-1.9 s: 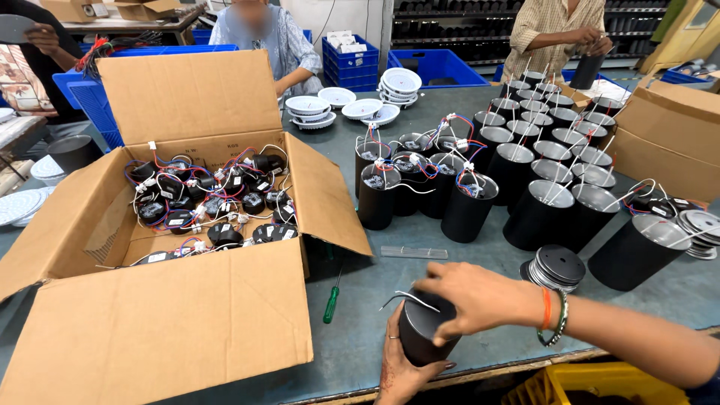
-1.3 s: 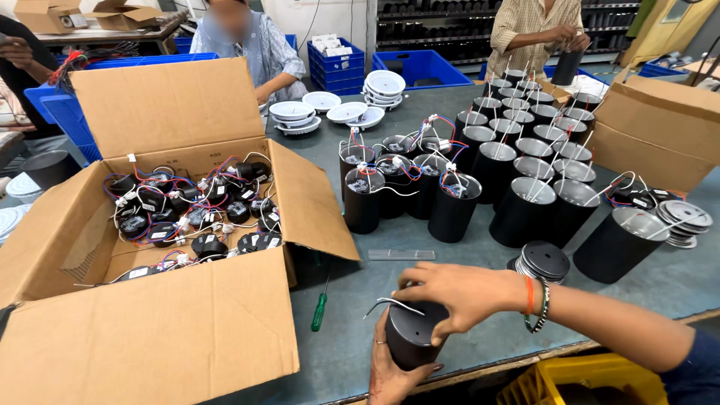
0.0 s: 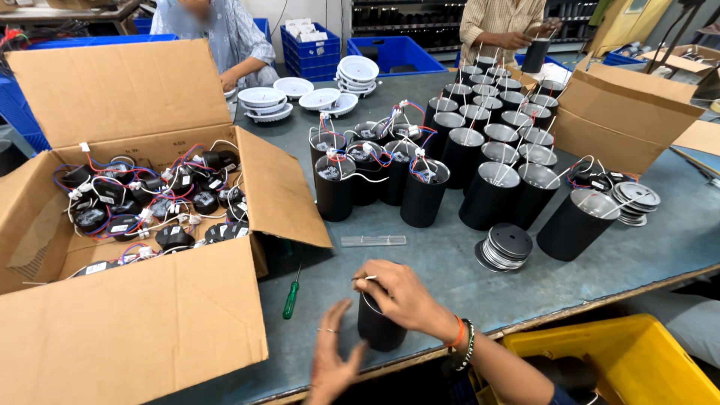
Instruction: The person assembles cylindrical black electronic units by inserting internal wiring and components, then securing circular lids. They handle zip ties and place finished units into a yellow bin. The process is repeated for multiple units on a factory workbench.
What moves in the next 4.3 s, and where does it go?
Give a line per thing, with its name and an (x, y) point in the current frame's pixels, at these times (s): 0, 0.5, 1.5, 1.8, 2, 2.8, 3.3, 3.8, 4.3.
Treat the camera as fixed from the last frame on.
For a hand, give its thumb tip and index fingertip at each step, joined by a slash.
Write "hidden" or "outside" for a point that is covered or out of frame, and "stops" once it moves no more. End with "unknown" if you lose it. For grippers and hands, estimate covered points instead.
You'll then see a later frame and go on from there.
clear plastic strip: (374, 240) (374, 240) (398, 207) (369, 270) (374, 274) (372, 284) (382, 282) (395, 293) (377, 290)
left hand: (364, 342)/(347, 302) (374, 327)/(345, 283) (377, 302)/(365, 269) (379, 299)/(362, 270) (379, 302)/(364, 267) (381, 304)/(364, 268) (402, 328)/(363, 272) stops
right hand: (356, 285)/(355, 283) (405, 257)/(393, 245) (406, 224)/(402, 219) (390, 258)/(382, 260) (390, 265)/(382, 264) (385, 296)/(377, 273) (387, 294)/(367, 271) (421, 303)/(376, 295) (385, 307)/(364, 275)

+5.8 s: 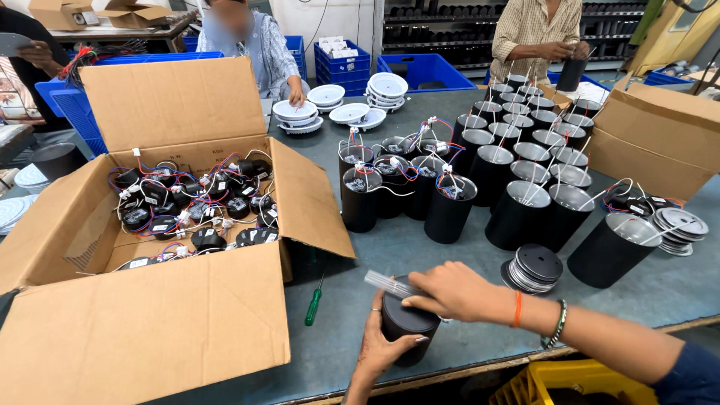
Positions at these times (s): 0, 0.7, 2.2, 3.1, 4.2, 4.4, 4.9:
left hand: (422, 341)/(388, 281) (425, 342)/(393, 284) (399, 291)/(413, 283) (407, 276)/(410, 279) (410, 282)/(412, 281) (411, 281)/(420, 282) (368, 296)/(393, 303)
right hand: (407, 307)/(423, 290) (413, 302)/(426, 288) (435, 341)/(442, 302) (420, 343)/(423, 323) (422, 343)/(426, 319) (417, 344)/(427, 315) (393, 348)/(443, 308)

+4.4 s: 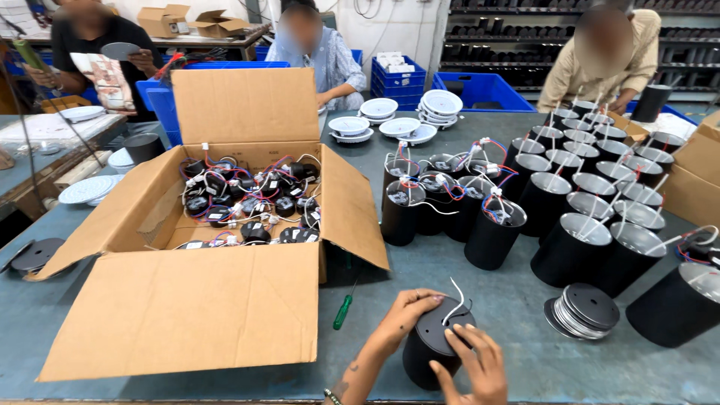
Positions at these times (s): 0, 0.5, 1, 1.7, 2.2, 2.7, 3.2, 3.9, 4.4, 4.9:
black cylindrical unit with lid: (436, 344) (436, 343) (467, 364) outside outside outside hidden hidden hidden hidden
clear plastic strip: hidden (429, 311) (429, 311) (429, 311) (429, 311) (429, 311) (429, 311) (429, 311) (382, 358) (364, 354)
black cylindrical unit with wiring: (493, 235) (493, 235) (493, 235) (493, 235) (493, 235) (493, 235) (493, 235) (451, 283) (415, 304) (434, 307)
left hand: (437, 298)/(447, 300) (393, 307)/(417, 318) (397, 319)/(413, 324) (424, 330)/(428, 335) unknown
right hand: (436, 361)/(450, 334) (412, 362)/(467, 329) (445, 379)/(509, 354) outside outside outside (522, 264)/(531, 244) (454, 289)/(460, 276) (415, 311)/(420, 297) (527, 284)/(533, 271)

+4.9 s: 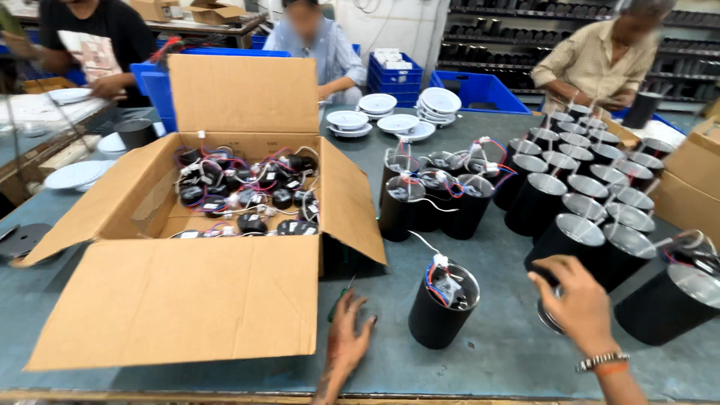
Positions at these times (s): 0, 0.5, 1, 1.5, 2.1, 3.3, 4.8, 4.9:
clear plastic strip: (369, 347) (352, 343) (354, 322) stops
round black lid: (577, 285) (571, 283) (548, 292) (512, 327) stops
left hand: (367, 320)/(361, 300) (358, 316)/(360, 306) (389, 286)/(391, 281) (434, 259)/(435, 261) (428, 268)/(430, 265) (430, 278)/(437, 270) (423, 283)/(428, 277) (423, 283)/(427, 276)
right hand: (532, 280)/(537, 267) (554, 298)/(565, 267) (524, 311)/(535, 274) (471, 287)/(477, 261) (459, 268)/(456, 251) (462, 277)/(456, 277) (454, 302)/(443, 287) (448, 316)/(441, 300)

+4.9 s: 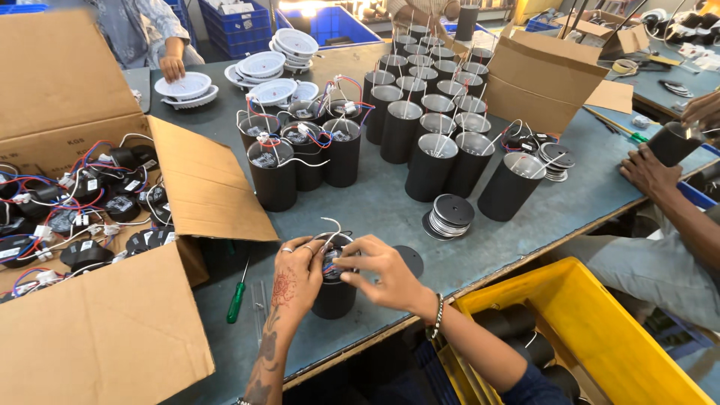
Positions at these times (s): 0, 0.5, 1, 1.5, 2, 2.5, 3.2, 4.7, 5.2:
black cylindrical unit with wiring: (333, 281) (334, 281) (334, 281) (335, 281) (334, 280) (341, 281) (341, 283) (339, 300) (332, 302)
round black lid: (405, 262) (405, 262) (405, 262) (405, 262) (405, 262) (405, 262) (399, 264) (344, 243) (335, 267)
left hand: (319, 250)/(322, 241) (320, 251)/(324, 243) (319, 250)/(322, 241) (318, 250)/(324, 240) (312, 248)/(321, 236) (335, 244)/(330, 219) (350, 229)/(351, 225) (335, 255)/(325, 231) (344, 267)/(345, 259)
right hand: (348, 277)/(336, 264) (335, 283)/(332, 276) (342, 276)/(335, 246) (339, 260)/(329, 220) (337, 241)/(326, 229) (356, 233)/(349, 227) (400, 287)/(382, 253) (347, 268)/(362, 188) (332, 297)/(346, 203)

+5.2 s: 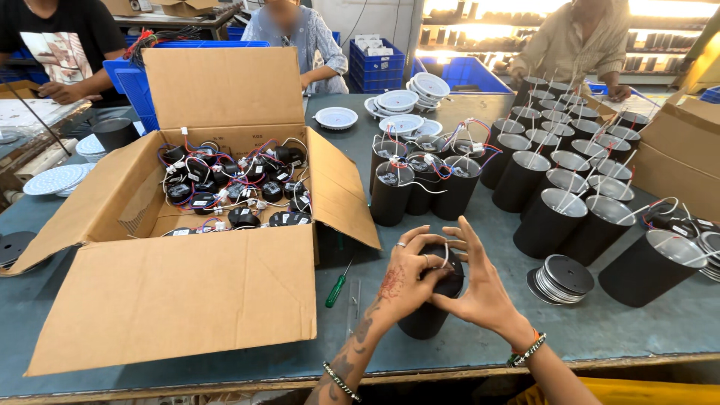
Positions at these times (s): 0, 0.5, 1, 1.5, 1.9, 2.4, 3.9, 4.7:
black cylindrical unit with wiring: (429, 299) (427, 294) (424, 289) (430, 290) (431, 287) stops
left hand: (445, 274)/(447, 268) (422, 244)/(432, 246) (441, 309)/(404, 247) (451, 314)/(414, 264) stops
right hand: (430, 296)/(463, 215) (436, 296)/(428, 242) (429, 291)/(410, 249) (460, 298)/(414, 261) (463, 294)/(418, 258) (458, 292)/(412, 262) (453, 292)/(418, 253) (437, 292)/(456, 259)

